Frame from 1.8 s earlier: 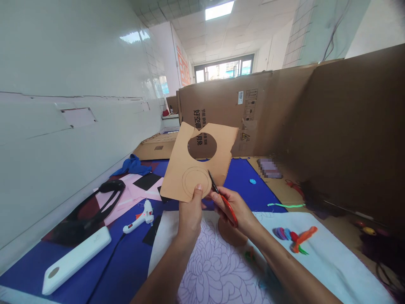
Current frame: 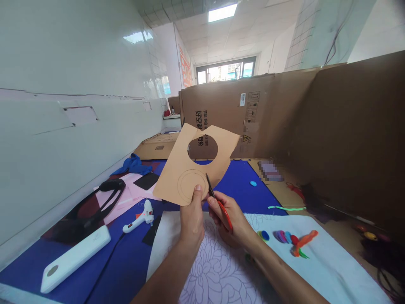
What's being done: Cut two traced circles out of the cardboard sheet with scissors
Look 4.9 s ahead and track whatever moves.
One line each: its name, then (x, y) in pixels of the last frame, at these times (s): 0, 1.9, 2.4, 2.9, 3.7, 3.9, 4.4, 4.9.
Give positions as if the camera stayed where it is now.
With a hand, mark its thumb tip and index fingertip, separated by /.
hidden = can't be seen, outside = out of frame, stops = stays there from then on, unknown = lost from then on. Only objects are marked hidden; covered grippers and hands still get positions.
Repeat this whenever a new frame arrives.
right hand: (207, 196)/(205, 205) (208, 197)/(210, 206) (208, 196)/(208, 203) (208, 196)/(208, 203) (207, 197)/(213, 205) stops

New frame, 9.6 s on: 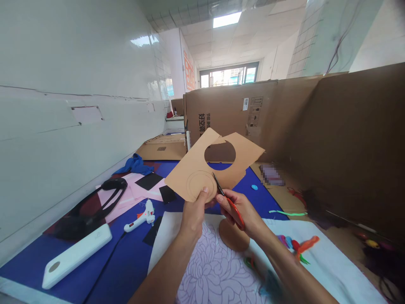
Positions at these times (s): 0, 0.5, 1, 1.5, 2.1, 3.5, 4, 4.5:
left hand: (209, 185)/(206, 181) (202, 185)/(198, 178) (202, 184)/(198, 177) (202, 184)/(198, 177) (203, 184)/(200, 176) (207, 183)/(200, 175) stops

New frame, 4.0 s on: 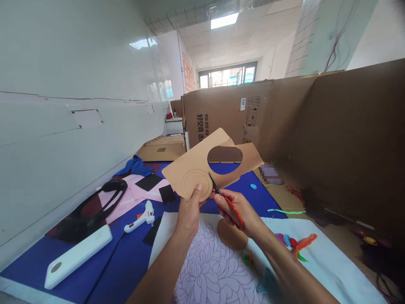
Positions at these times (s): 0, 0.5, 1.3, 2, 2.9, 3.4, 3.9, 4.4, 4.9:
right hand: (210, 198)/(215, 206) (211, 197)/(218, 206) (211, 197)/(218, 206) (210, 196)/(216, 206) (207, 197)/(207, 207) (207, 197)/(210, 209) stops

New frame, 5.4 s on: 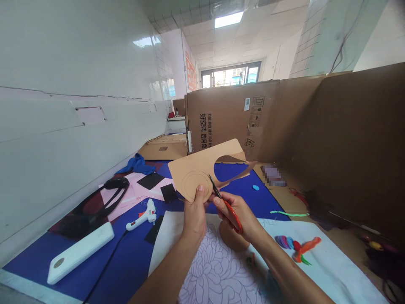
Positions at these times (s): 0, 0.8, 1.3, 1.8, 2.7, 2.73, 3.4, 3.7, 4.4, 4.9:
left hand: (203, 183)/(199, 175) (205, 183)/(200, 175) (204, 183)/(201, 176) (206, 183)/(202, 177) (205, 184)/(203, 178) (205, 184)/(203, 178) (207, 183)/(205, 176) (207, 184)/(206, 177) stops

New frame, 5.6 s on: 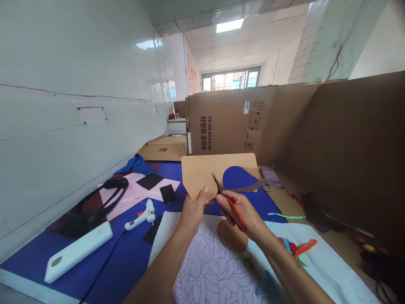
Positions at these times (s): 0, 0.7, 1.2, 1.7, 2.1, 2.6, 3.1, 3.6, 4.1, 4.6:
left hand: (210, 185)/(210, 180) (209, 185)/(208, 178) (205, 183)/(207, 183) (203, 183)/(199, 178) (203, 183)/(199, 178) (203, 183)/(200, 178) (203, 183)/(202, 180) (205, 183)/(202, 178) (206, 184)/(204, 179) (205, 184)/(206, 181)
right hand: (213, 197)/(222, 208) (214, 197)/(223, 207) (213, 197)/(220, 208) (213, 196)/(214, 208) (211, 197)/(214, 207) (211, 199)/(217, 208) (211, 197)/(220, 209) stops

